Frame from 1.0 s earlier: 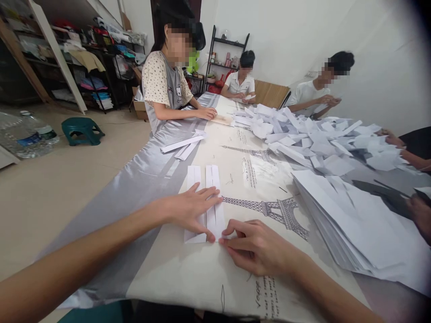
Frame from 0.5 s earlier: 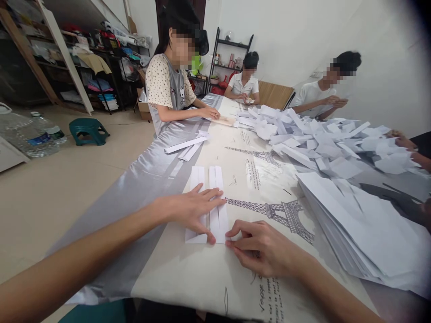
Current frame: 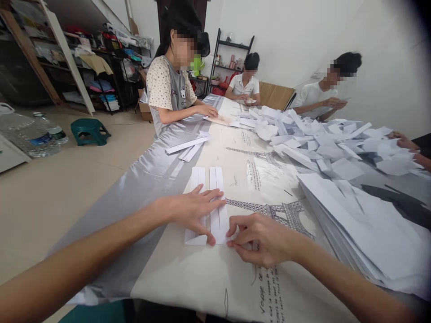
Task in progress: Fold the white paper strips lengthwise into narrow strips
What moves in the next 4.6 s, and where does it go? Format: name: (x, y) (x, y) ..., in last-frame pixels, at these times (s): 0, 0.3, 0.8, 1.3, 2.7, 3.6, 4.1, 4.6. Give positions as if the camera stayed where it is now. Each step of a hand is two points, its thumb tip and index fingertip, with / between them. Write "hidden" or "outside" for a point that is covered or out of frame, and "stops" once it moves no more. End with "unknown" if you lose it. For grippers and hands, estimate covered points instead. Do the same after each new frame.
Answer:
folded white paper strip: (218, 205) (218, 204) (219, 205) (248, 197) (178, 144) stops
white paper sheet: hidden hidden hidden hidden hidden (326, 194) (326, 194) (255, 207)
left hand: (216, 241)/(228, 202) (217, 242)/(227, 202) (216, 243)/(228, 203) (218, 215)/(232, 185) (163, 158)/(167, 160) (192, 179)/(193, 182) (204, 189)/(198, 190) (211, 191)/(216, 183)
right hand: (238, 248)/(253, 257) (234, 246)/(241, 255) (237, 243)/(224, 242) (274, 214)/(268, 220) unknown

